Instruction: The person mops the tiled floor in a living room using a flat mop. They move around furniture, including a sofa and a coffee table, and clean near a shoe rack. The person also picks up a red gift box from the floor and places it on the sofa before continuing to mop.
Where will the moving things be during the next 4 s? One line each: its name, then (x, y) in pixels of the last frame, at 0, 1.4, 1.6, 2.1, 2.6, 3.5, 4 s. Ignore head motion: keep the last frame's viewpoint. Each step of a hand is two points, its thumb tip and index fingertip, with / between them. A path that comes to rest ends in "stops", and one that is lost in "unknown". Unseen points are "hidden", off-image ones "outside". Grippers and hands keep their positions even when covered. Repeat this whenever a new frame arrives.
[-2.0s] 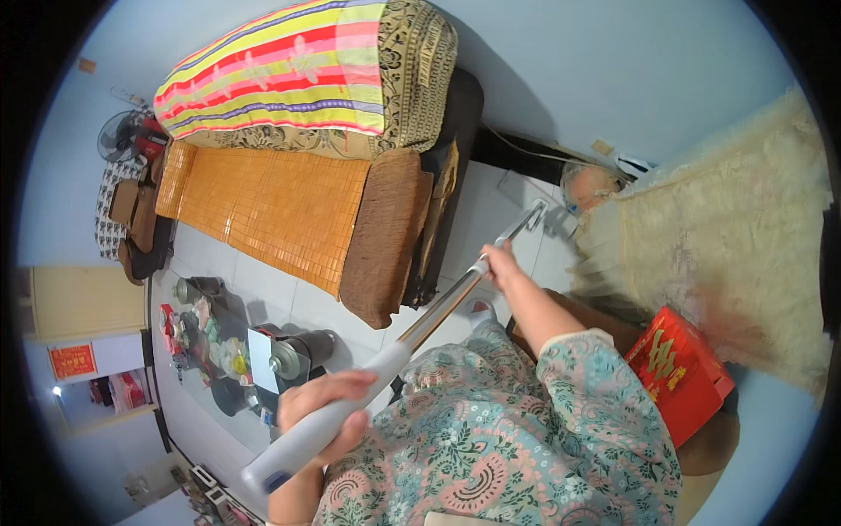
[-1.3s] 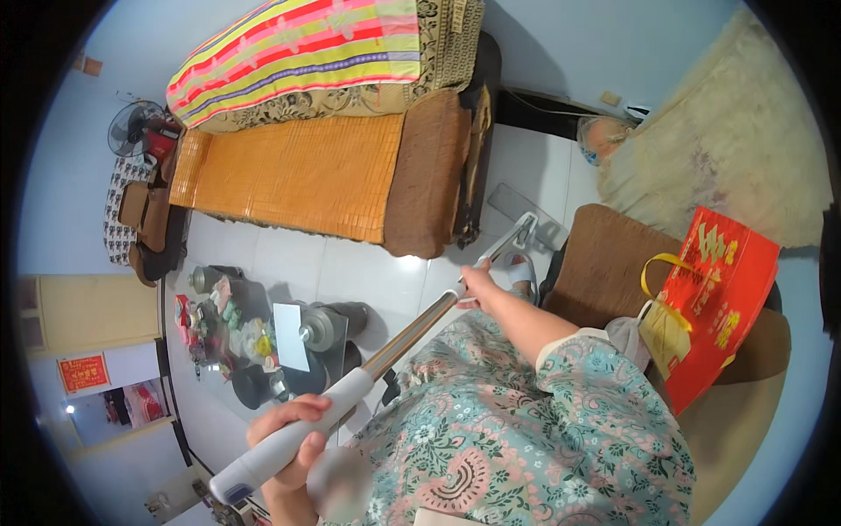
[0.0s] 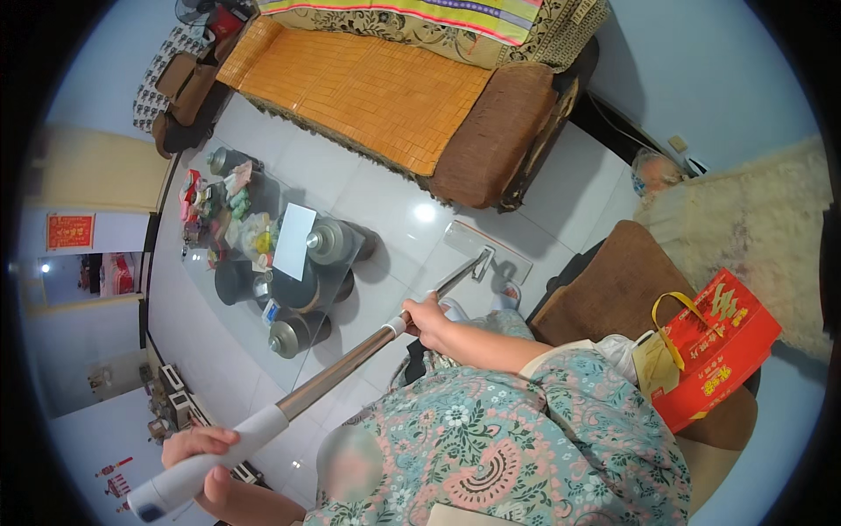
flat mop with white and steel handle: (378, 341) (492, 228) (573, 223) (633, 203) (653, 215) (656, 217) (645, 203)
red gift box with yellow handles: (710, 350) (710, 350) (699, 351) (680, 345) (678, 345) (683, 347) (681, 353)
left hand: (220, 465)/(215, 447) (524, 201)/(509, 205) (608, 194)/(593, 192) (656, 177)/(646, 179) (677, 196)/(665, 195) (679, 211)/(664, 206) (669, 188)/(655, 185)
right hand: (404, 304)/(422, 295) (609, 316)/(625, 306) (683, 365)/(710, 384) (676, 390)/(693, 394) (676, 392)/(699, 394) (676, 371)/(706, 367) (705, 365)/(712, 367)

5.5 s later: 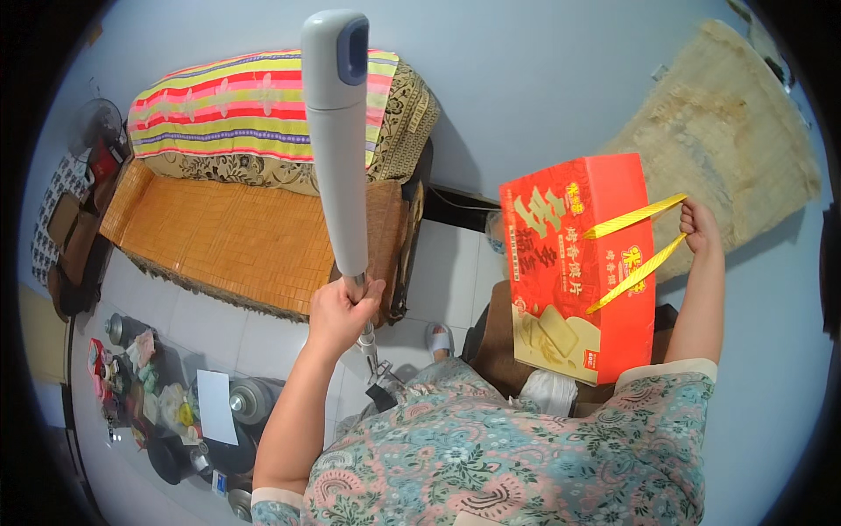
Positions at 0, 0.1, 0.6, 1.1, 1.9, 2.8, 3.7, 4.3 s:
flat mop with white and steel handle: (355, 289) (352, 274) (443, 190) (460, 188) (441, 187) (334, 397) (430, 342) (372, 471)
red gift box with yellow handles: (580, 267) (560, 249) (493, 222) (465, 255) (454, 211) (454, 219) stops
left hand: (378, 285)/(367, 294) (378, 271)/(369, 280) (456, 196)/(443, 199) (477, 192)/(469, 190) (464, 194)/(458, 193) (362, 379)/(334, 375) (427, 403)/(413, 394) outside
right hand: (682, 197)/(685, 200) (659, 180)/(660, 180) (528, 201)/(524, 198) (482, 227)/(479, 225) (454, 208)/(458, 204) (359, 373)/(353, 384) (434, 307)/(440, 303) (358, 442)/(369, 426)

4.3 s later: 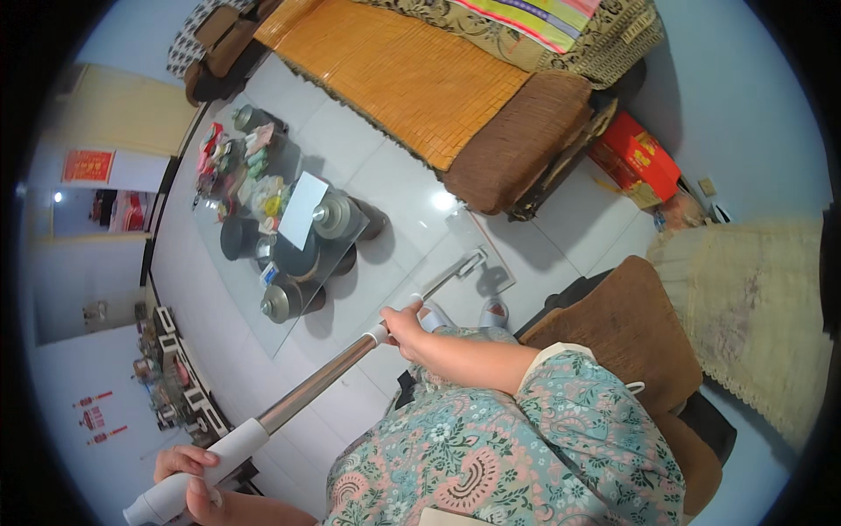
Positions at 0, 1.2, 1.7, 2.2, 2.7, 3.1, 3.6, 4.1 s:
flat mop with white and steel handle: (357, 350) (255, 408) (351, 375) (296, 412) (337, 383) (312, 365) (243, 413) (233, 410)
left hand: (197, 480)/(195, 468) (175, 473)/(177, 465) (252, 439)/(253, 429) (189, 477)/(188, 463) (229, 456)/(225, 448) (224, 447)/(220, 431) (180, 462)/(182, 454) (166, 458)/(168, 452)
right hand: (386, 311)/(412, 302) (296, 367)/(326, 353) (416, 320)/(449, 314) (350, 370)/(379, 366) (407, 330)/(421, 325) (370, 311)/(405, 304) (285, 375)/(313, 365) (268, 377)/(298, 365)

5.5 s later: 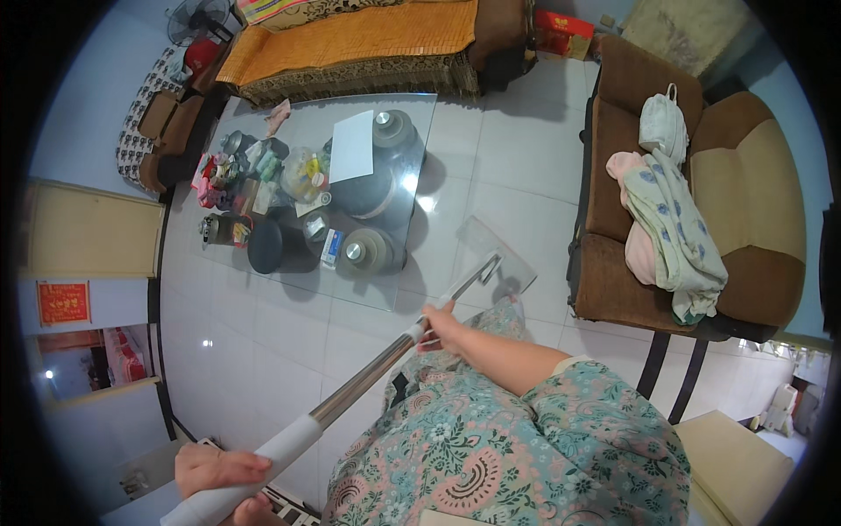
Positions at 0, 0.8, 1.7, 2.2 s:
flat mop with white and steel handle: (392, 352) (402, 338) (404, 382) (415, 336)
left hand: (273, 505)/(254, 474) (328, 506)/(312, 483) outside (300, 503)/(301, 482)
right hand: (425, 308)/(445, 305) (417, 297)/(439, 278) (411, 335)/(431, 307) (425, 307)/(451, 280)

